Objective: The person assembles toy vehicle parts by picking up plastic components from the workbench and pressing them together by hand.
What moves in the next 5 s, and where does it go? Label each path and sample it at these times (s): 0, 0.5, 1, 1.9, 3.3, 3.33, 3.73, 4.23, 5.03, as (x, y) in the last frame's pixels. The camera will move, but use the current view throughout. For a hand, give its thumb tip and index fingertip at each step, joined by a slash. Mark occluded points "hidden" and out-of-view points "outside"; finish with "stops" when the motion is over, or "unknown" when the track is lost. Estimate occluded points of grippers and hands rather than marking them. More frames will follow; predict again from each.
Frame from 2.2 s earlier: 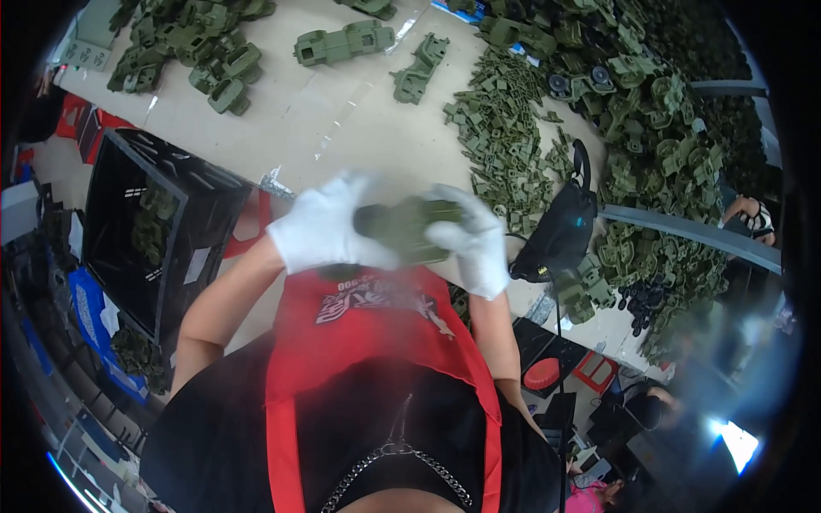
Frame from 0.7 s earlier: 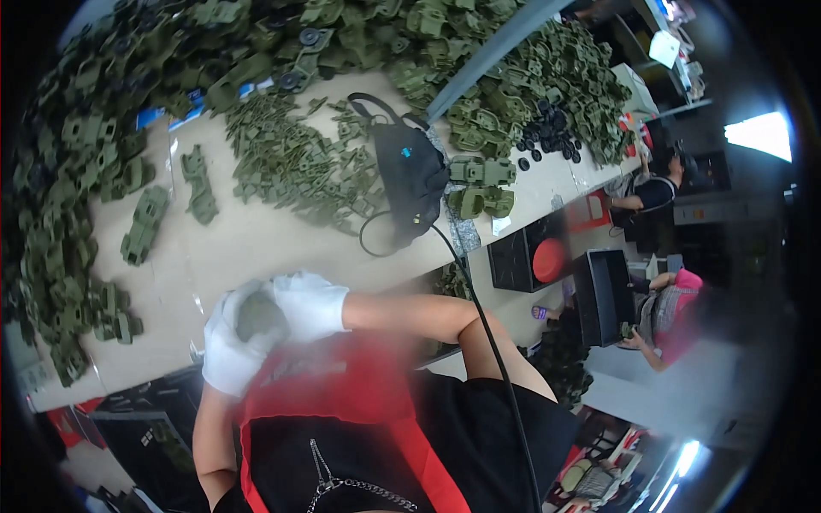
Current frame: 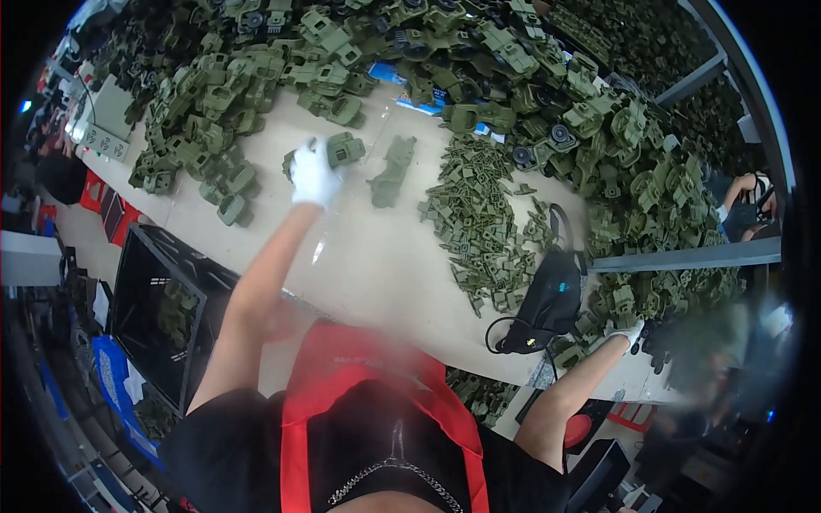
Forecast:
green toy vehicle half shell: (331, 147) (343, 194) (353, 206) (352, 267) (361, 274) (353, 287) (349, 278) (369, 299) (368, 301)
green toy vehicle half shell: (337, 158) (353, 202) (365, 211) (396, 278) (419, 273) stops
left hand: (340, 170)/(324, 139) (357, 257)/(358, 252) (355, 222)/(356, 198) (362, 296)/(363, 248) (356, 261)/(368, 255) (356, 258)/(372, 257) (351, 252)/(361, 242) (376, 296)/(372, 254) (383, 305)/(372, 278)
right hand: (640, 304)/(631, 303) (409, 243)/(430, 231) (355, 224)/(371, 209) (384, 299)/(386, 276) (439, 244)/(443, 240) (432, 240)/(434, 242) (419, 250)/(424, 243) (406, 287)/(412, 270) (392, 289)/(402, 284)

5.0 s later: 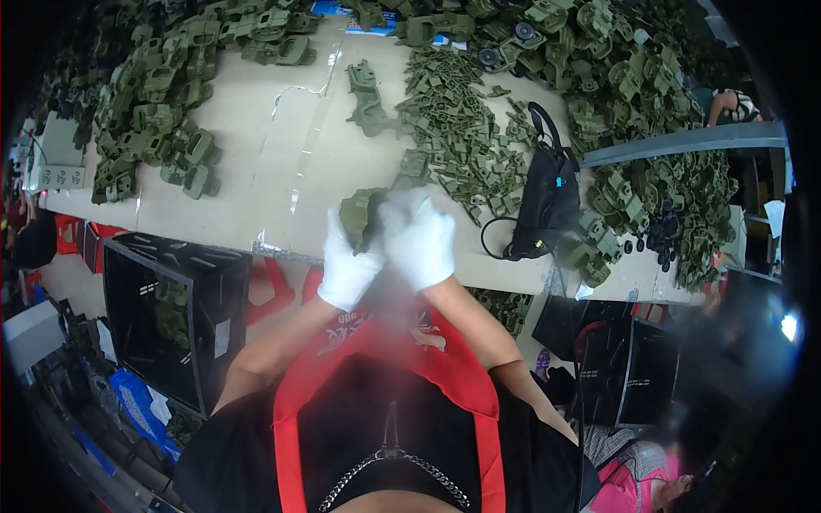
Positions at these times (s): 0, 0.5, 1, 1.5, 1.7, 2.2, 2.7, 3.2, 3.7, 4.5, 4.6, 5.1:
green toy vehicle half shell: (362, 223) (370, 218) (361, 226) (342, 235) (344, 237) (333, 246) (320, 221) (319, 232) (314, 232) (326, 202) (323, 194) (295, 202)
green toy vehicle half shell: (410, 174) (410, 174) (410, 174) (410, 174) (410, 174) (410, 174) (410, 174) (408, 173) (350, 199) (328, 205) (330, 196) (297, 205)
small green plastic part: hidden hidden (421, 262) (383, 272) (382, 269) hidden hidden hidden hidden hidden hidden hidden
left hand: (379, 227)/(361, 200) (376, 230)/(378, 202) (363, 228)/(368, 220) (363, 245)/(364, 231) (364, 251)/(364, 234) (356, 260)/(357, 255) (304, 204)/(323, 193) (303, 228)/(319, 201) (301, 232)/(322, 199) (356, 215)/(352, 166) (352, 200)/(349, 154) (289, 204)/(313, 160)
right hand: (386, 205)/(396, 199) (475, 212)/(474, 210) (406, 273)/(410, 258) (392, 285)/(397, 271) (390, 275)/(396, 268) (382, 286)/(384, 283) (394, 194)/(411, 197) (397, 194)/(413, 189) (365, 204)/(365, 179) (350, 199)/(353, 172) (348, 192)/(352, 159) (369, 240)/(363, 199)

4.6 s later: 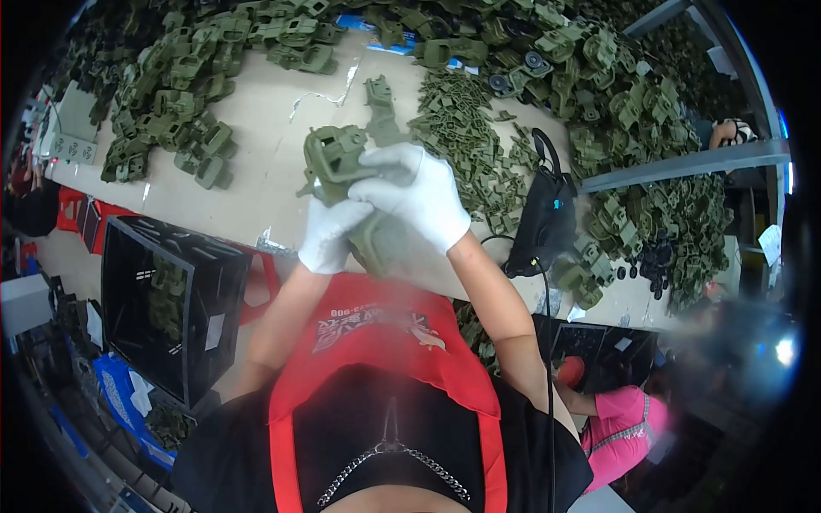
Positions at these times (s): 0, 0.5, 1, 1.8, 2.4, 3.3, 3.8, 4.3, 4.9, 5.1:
green toy vehicle half shell: (339, 192) (312, 196) (324, 200) (350, 226) (382, 274) (397, 268) (402, 273) (401, 274) (398, 270) (393, 264)
green toy vehicle half shell: (357, 182) (326, 186) (337, 187) (363, 210) (386, 255) (392, 250) (397, 255) (396, 255) (395, 255) (392, 245)
left hand: (366, 201)/(366, 160) (307, 197)/(333, 161) (328, 198)/(333, 159) (371, 231)/(368, 189) (375, 277)/(368, 216) (402, 297)/(387, 241) (404, 308)/(389, 247) (397, 305)/(389, 250) (403, 296)/(395, 249) (403, 283)/(395, 239)
right hand: (363, 192)/(369, 163) (378, 237)/(375, 202) (379, 232)/(380, 191) (354, 210)/(359, 162) (402, 297)/(388, 241) (406, 281)/(406, 233) (409, 287)/(410, 234) (410, 288)/(408, 235) (407, 279)/(404, 243) (406, 267)/(409, 226)

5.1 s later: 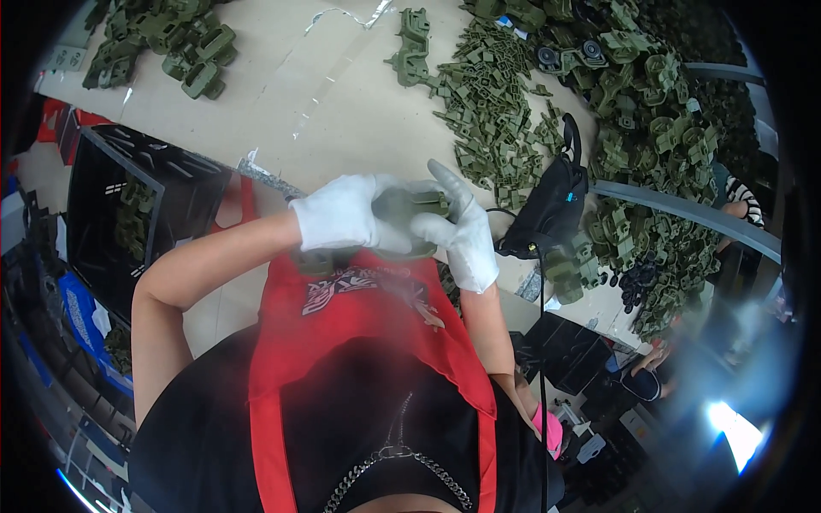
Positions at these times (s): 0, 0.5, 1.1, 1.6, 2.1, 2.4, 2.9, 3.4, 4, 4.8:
green toy vehicle half shell: (395, 221) (406, 246) (398, 248) (392, 227) (381, 228) (414, 210) (384, 219) (376, 227) (350, 234) (355, 234)
green toy vehicle half shell: (403, 203) (408, 227) (399, 229) (399, 206) (396, 202) (417, 194) (384, 206) (371, 215) (353, 218) (356, 218)
left hand: (404, 247)/(401, 191) (397, 274)/(399, 208) (398, 288)/(401, 217) (400, 244)/(397, 194) (400, 233)/(402, 191) (374, 232)/(374, 154) (387, 245)/(387, 213) (380, 252)/(373, 222) (353, 268)/(355, 199) (359, 253)/(351, 211)
right hand: (410, 229)/(421, 181) (405, 267)/(423, 216) (395, 279)/(421, 235) (409, 218)/(415, 185) (406, 226)/(412, 183) (463, 227)/(472, 189) (377, 225)/(380, 194) (390, 231)/(385, 188) (358, 250)/(362, 195) (367, 235)/(362, 205)

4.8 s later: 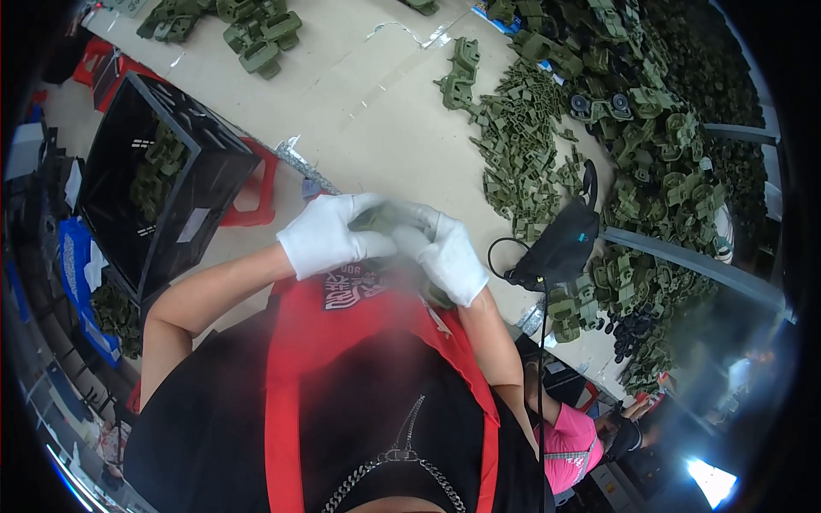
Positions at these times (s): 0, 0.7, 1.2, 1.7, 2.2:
green toy vehicle half shell: (387, 231) (388, 237) (439, 223) (443, 230) (426, 152)
green toy vehicle half shell: (391, 217) (395, 224) (443, 206) (449, 215) (447, 149)
left hand: (390, 247)/(386, 210) (386, 258)/(390, 208) (361, 252)/(379, 178) (437, 266)/(438, 213) (445, 179)/(455, 124)
right hand: (399, 233)/(397, 207) (393, 250)/(401, 225) (471, 235)/(503, 175) (437, 250)/(468, 190) (509, 173)/(539, 135)

